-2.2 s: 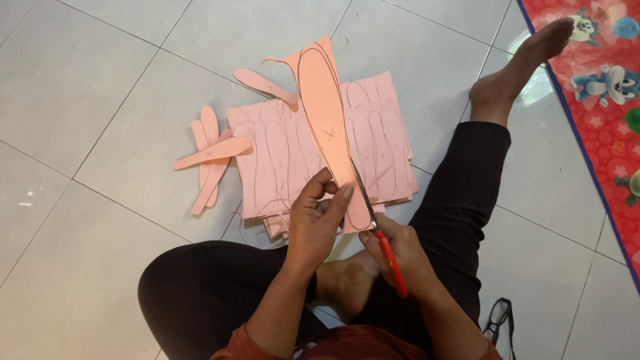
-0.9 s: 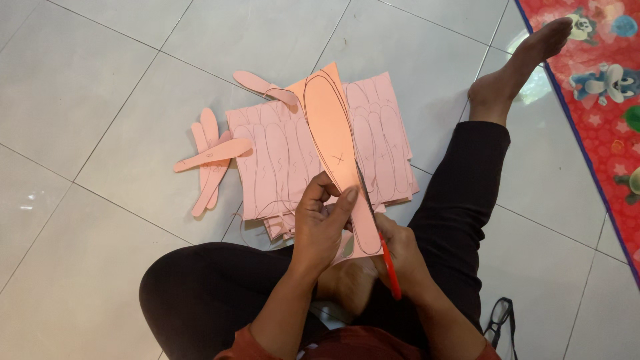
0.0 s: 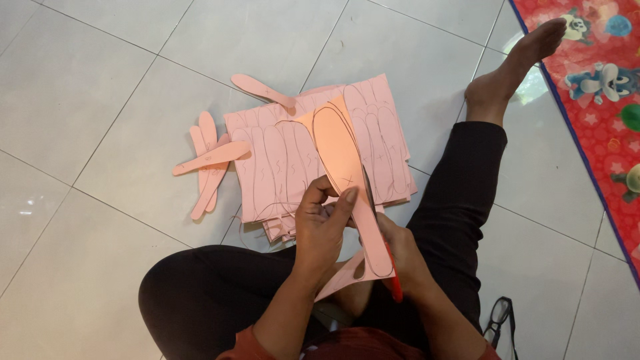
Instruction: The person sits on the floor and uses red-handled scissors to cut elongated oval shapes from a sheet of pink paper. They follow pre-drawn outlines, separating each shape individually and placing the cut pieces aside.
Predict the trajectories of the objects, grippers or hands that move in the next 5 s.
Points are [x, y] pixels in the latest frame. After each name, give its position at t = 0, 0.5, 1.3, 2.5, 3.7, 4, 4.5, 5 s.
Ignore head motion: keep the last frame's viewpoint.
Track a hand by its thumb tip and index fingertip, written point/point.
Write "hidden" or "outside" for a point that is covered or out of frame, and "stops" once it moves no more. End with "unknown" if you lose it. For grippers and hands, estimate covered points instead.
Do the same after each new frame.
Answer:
red-handled scissors: [383, 236] [379, 230] [376, 230] [375, 229] [374, 227] [373, 225] [373, 227] [377, 223]
pink paper piece with oval outline: [351, 185] [350, 185] [358, 211] [361, 229] [357, 228] [353, 224] [347, 223] [355, 238]
left hand: [351, 193]/[349, 182] [348, 188]/[348, 179] [349, 193]/[345, 182] [354, 188]/[353, 179] [352, 190]/[351, 180] [350, 190]/[349, 181] [340, 181]/[342, 173] [356, 192]/[359, 189]
right hand: [357, 245]/[353, 217] [359, 240]/[356, 228] [359, 240]/[357, 216] [355, 237]/[352, 209] [362, 233]/[356, 229] [366, 234]/[361, 232] [363, 237]/[358, 230] [373, 237]/[357, 206]

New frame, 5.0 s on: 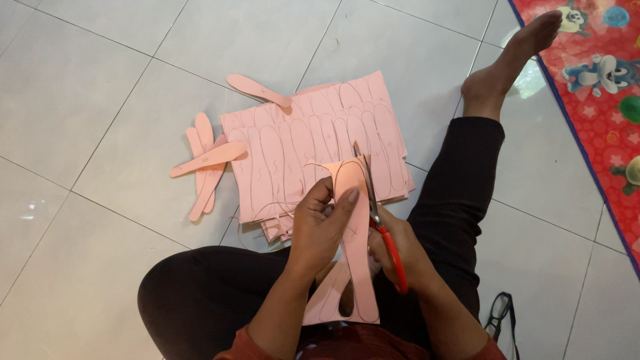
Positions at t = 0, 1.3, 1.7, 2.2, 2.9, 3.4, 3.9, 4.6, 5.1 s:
red-handled scissors: [377, 221] [387, 222] [392, 221] [403, 202] [383, 207] [377, 214] [372, 221] [368, 226] [367, 220]
pink paper piece with oval outline: [355, 237] [348, 251] [337, 246] [342, 181] [311, 213] [292, 197] [279, 184] [266, 167] [276, 159]
left hand: [355, 191]/[358, 187] [363, 208]/[364, 200] [361, 206]/[363, 188] [378, 218]/[377, 222] [345, 200]/[351, 194] [328, 190]/[336, 186] [313, 184]/[314, 181] [303, 175]/[301, 170] [338, 186]/[322, 170]
right hand: [373, 235]/[357, 205] [376, 230]/[366, 205] [382, 233]/[376, 224] [392, 216]/[378, 218] [380, 217]/[357, 211] [377, 219]/[364, 231] [366, 228]/[366, 241] [363, 238]/[372, 250] [363, 232]/[357, 233]

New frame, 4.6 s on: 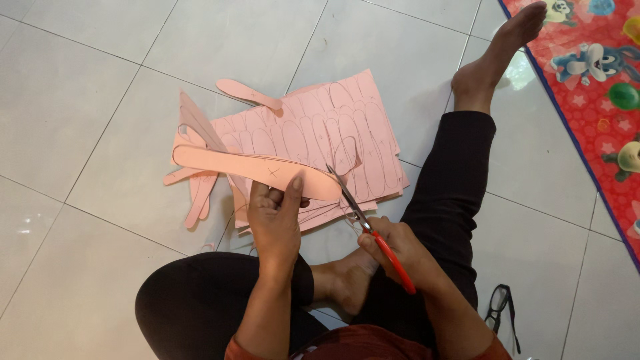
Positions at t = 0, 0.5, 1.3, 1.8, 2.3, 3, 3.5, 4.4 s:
pink paper piece with oval outline: [260, 170] [270, 161] [276, 145] [277, 141] [293, 145] [301, 148] [304, 149] [328, 156]
left hand: [297, 176]/[295, 171] [333, 185]/[316, 170] [334, 187]/[318, 163] [328, 186]/[312, 165] [333, 185]/[323, 165] [337, 189]/[326, 161] [322, 180]/[302, 149] [344, 196]/[324, 158]
right hand: [361, 237]/[370, 248] [360, 230]/[355, 231] [360, 237]/[366, 242] [362, 235]/[371, 248] [359, 237]/[362, 241] [361, 237]/[372, 246] [360, 237]/[371, 245] [363, 233]/[356, 221]

